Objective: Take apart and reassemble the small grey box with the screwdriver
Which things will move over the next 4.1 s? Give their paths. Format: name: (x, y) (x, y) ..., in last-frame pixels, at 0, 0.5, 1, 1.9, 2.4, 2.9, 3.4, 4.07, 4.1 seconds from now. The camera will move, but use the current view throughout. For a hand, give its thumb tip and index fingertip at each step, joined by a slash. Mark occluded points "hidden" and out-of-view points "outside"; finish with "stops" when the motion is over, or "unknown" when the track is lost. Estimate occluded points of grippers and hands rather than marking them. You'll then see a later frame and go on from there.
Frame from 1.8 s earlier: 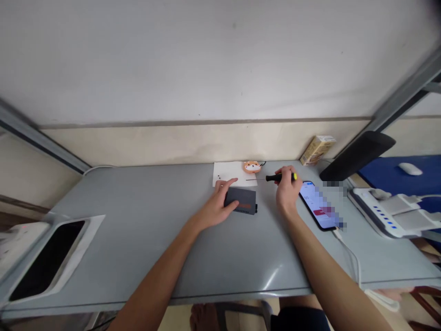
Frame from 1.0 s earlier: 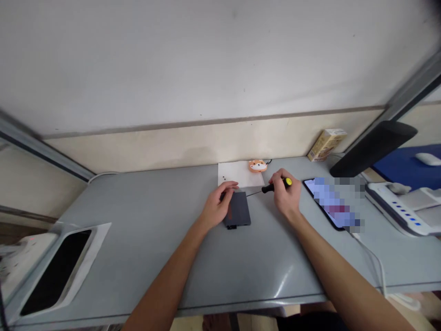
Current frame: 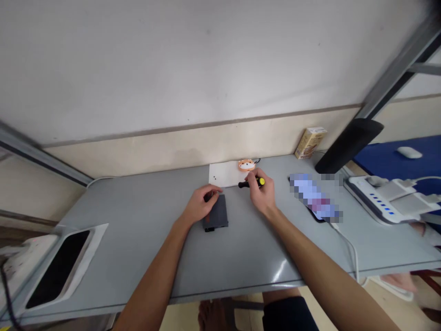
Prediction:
black and yellow screwdriver: (246, 184) (245, 202) (247, 198) (252, 193) (248, 182) (245, 182) (251, 176) (261, 172) (263, 173)
grey box cover with red lettering: (216, 212) (216, 213) (215, 214) (223, 216) (233, 212) stops
left hand: (218, 194)/(223, 194) (218, 196)/(223, 195) (219, 195)/(224, 197) (215, 198)/(222, 198) (215, 207)/(220, 201) (205, 194)/(212, 187) (225, 181)/(225, 185) (217, 182)/(218, 182) (216, 182)/(217, 182)
right hand: (251, 174)/(249, 183) (243, 187)/(245, 198) (246, 182)/(247, 194) (252, 180)/(253, 190) (254, 170)/(252, 180) (250, 171)/(247, 180) (260, 164)/(255, 175) (270, 159)/(264, 170) (273, 159)/(267, 169)

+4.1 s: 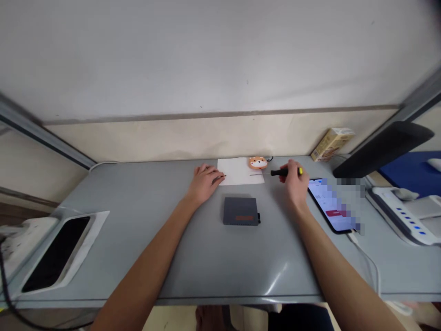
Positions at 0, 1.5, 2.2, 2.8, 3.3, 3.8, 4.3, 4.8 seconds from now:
black and yellow screwdriver: (278, 173) (276, 194) (256, 207) (275, 198) (268, 199) stops
grey box cover with red lettering: (240, 211) (238, 207) (242, 209) (267, 208) stops
left hand: (224, 177)/(224, 177) (238, 223)/(241, 196) (243, 228)/(239, 184) (238, 223)/(236, 184) (240, 223)/(242, 189) (246, 216)/(245, 208) stops
right hand: (292, 158)/(282, 169) (279, 178)/(281, 191) (256, 195)/(257, 208) (276, 185)/(280, 196) (268, 188)/(271, 201) (270, 186)/(271, 199) (270, 186)/(274, 198) (272, 185)/(274, 196)

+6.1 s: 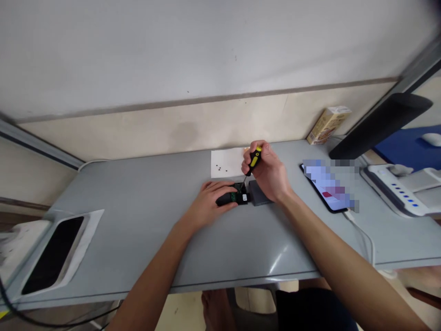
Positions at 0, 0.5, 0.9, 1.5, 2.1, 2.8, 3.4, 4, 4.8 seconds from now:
right hand: (265, 141)/(255, 153) (265, 139)/(254, 152) (264, 141)/(259, 152) (263, 141)/(253, 152) (269, 139)/(255, 154) (271, 142)/(256, 161) (268, 142)/(256, 162) (269, 141)/(259, 160) (261, 144)/(254, 155)

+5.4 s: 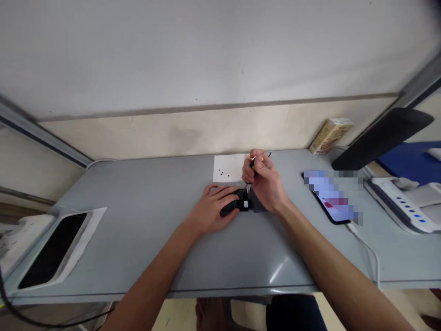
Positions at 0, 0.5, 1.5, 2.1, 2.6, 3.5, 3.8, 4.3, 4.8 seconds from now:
right hand: (257, 155)/(255, 160) (263, 151)/(255, 161) (264, 151)/(259, 158) (269, 147)/(259, 161) (269, 148)/(260, 162) (271, 149)/(258, 165) (270, 149)/(257, 164) (274, 148)/(258, 165) (269, 147)/(259, 164)

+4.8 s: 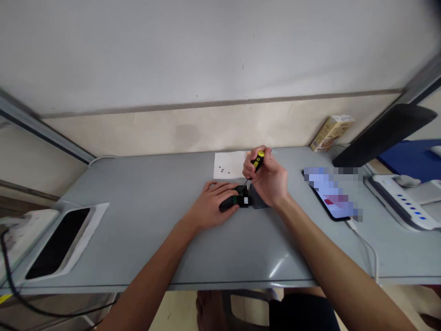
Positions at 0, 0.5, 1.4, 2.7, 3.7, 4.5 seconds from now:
left hand: (238, 204)/(241, 198) (238, 204)/(240, 197) (238, 205)/(241, 197) (238, 205)/(241, 197) (239, 205)/(240, 188) (232, 211)/(227, 178)

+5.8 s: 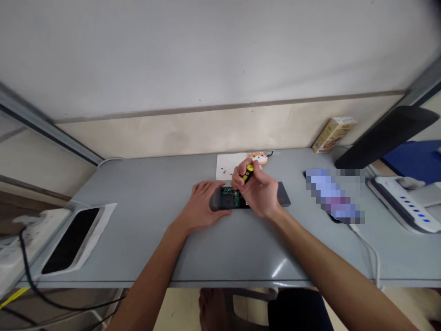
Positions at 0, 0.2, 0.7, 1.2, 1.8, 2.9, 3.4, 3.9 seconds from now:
black and yellow screwdriver: (244, 178) (240, 182) (252, 174) (272, 164) (287, 161) (267, 180) (268, 175) (266, 172)
grey box bottom shell: (230, 198) (230, 198) (230, 198) (230, 198) (240, 198) (240, 195) (240, 195) (231, 191)
green circuit board: (236, 198) (236, 198) (236, 198) (236, 198) (243, 197) (244, 195) (259, 232) (255, 227)
tiny black screw: hidden hidden (230, 197) (238, 184) (247, 170) stops
left hand: (231, 212)/(227, 186) (231, 213)/(228, 189) (227, 198)/(227, 199) (251, 166)/(249, 167) (247, 207)/(249, 186) (247, 203)/(257, 182) (268, 247)/(272, 219) (218, 187)/(220, 182)
right hand: (254, 159)/(248, 175) (250, 162)/(243, 179) (273, 149)/(266, 162) (285, 142)/(283, 154) (288, 136)/(282, 151) (262, 195)/(260, 187) (262, 189)/(264, 184) (260, 176)/(260, 175)

